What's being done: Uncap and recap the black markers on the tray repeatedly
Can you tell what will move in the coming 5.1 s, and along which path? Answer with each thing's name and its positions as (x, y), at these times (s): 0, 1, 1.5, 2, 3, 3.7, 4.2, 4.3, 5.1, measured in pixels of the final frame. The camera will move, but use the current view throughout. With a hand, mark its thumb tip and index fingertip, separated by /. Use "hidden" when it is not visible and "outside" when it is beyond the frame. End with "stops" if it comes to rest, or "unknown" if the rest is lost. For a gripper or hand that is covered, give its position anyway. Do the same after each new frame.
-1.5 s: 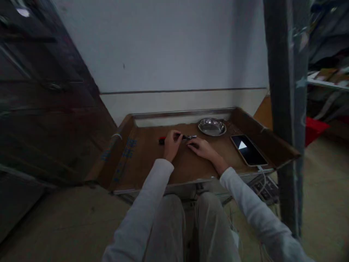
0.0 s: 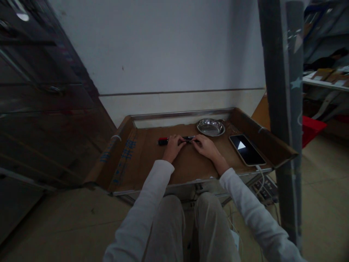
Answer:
black marker: (164, 143) (164, 143) (164, 143) (164, 143) (168, 141) (184, 144) (187, 141) (187, 141) (188, 144)
left hand: (185, 143)/(184, 142) (181, 151)/(182, 150) (186, 144)/(188, 142) (184, 142)/(184, 140) (167, 141)/(166, 139) (183, 147)/(184, 144) (186, 137)/(185, 132) (185, 137)/(184, 132) (185, 146)/(185, 145)

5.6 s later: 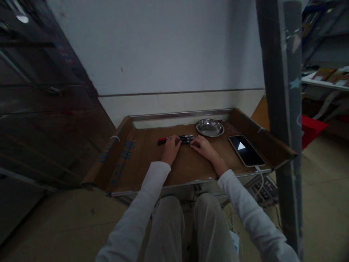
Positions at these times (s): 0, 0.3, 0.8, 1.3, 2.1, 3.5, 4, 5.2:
black marker: (163, 142) (163, 142) (163, 142) (167, 141) (186, 145) (185, 142) (185, 143) (190, 144)
left hand: (180, 141)/(180, 140) (185, 146)/(186, 147) (182, 144)/(183, 145) (167, 144)/(166, 140) (189, 148)/(188, 142) (182, 141)/(181, 140) (182, 142)/(181, 140) (194, 153)/(194, 151)
right hand: (192, 146)/(191, 145) (191, 146)/(190, 145) (193, 145)/(193, 144) (196, 141)/(196, 142) (193, 148)/(189, 147) (191, 147)/(191, 147) (192, 146)/(193, 146) (195, 143)/(197, 142)

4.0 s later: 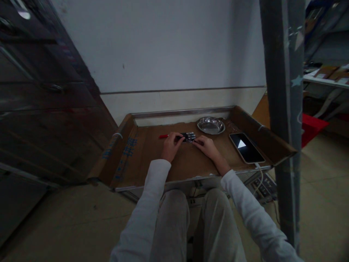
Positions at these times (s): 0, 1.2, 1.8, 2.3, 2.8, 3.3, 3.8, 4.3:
red marker: (165, 136) (165, 136) (165, 136) (165, 136) (165, 136) (168, 137) (189, 142) (187, 142)
left hand: (184, 139)/(182, 138) (195, 149)/(194, 148) (185, 146)/(185, 145) (183, 144)/(183, 144) (177, 139)/(178, 138) (166, 138)/(166, 138) (187, 141)/(188, 136) (186, 141)/(183, 134)

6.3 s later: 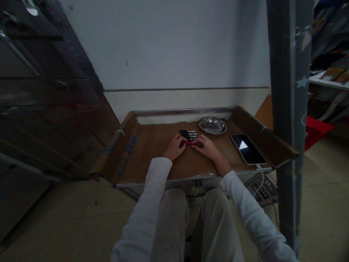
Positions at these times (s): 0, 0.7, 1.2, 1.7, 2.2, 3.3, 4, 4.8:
left hand: (185, 144)/(187, 142) (186, 145)/(186, 145) (177, 140)/(179, 138) (174, 141)/(177, 140) (175, 141)/(177, 140) (188, 147)/(186, 147) (189, 141)/(189, 141) (189, 141)/(189, 141)
right hand: (193, 146)/(192, 145) (196, 144)/(195, 144) (202, 141)/(199, 138) (202, 142)/(198, 139) (202, 141)/(198, 138) (195, 148)/(194, 146) (195, 141)/(193, 140) (194, 141)/(192, 141)

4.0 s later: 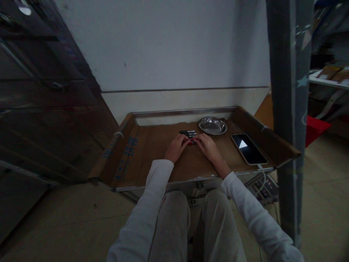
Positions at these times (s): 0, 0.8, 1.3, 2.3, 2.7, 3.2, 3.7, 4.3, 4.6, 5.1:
red marker: (191, 140) (191, 141) (192, 141) (190, 137) (186, 138) (171, 137) stops
left hand: (190, 142)/(189, 142) (190, 142)/(190, 142) (192, 147)/(192, 143) (187, 142)/(188, 139) (187, 141)/(187, 137) (171, 140)/(173, 138) (173, 139)/(174, 136) (185, 143)/(185, 143) (187, 145)/(187, 144) (188, 145)/(188, 145)
right hand: (196, 141)/(194, 141) (195, 142)/(193, 142) (199, 140)/(195, 139) (200, 139)/(196, 137) (195, 144)/(190, 130) (198, 145)/(192, 142) (199, 144)/(194, 142) stops

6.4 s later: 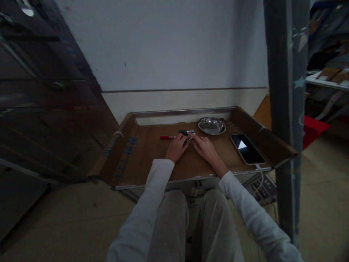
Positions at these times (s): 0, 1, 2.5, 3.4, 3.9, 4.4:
black marker: (188, 137) (188, 137) (188, 137) (189, 137) (188, 142) (170, 139)
black marker: (187, 140) hidden (167, 139) (167, 139) (167, 139) hidden
right hand: (195, 143)/(190, 134) (199, 143)/(194, 138) (195, 143)/(195, 142) (200, 138)/(196, 137) (198, 140)/(195, 136) (197, 141)/(193, 133)

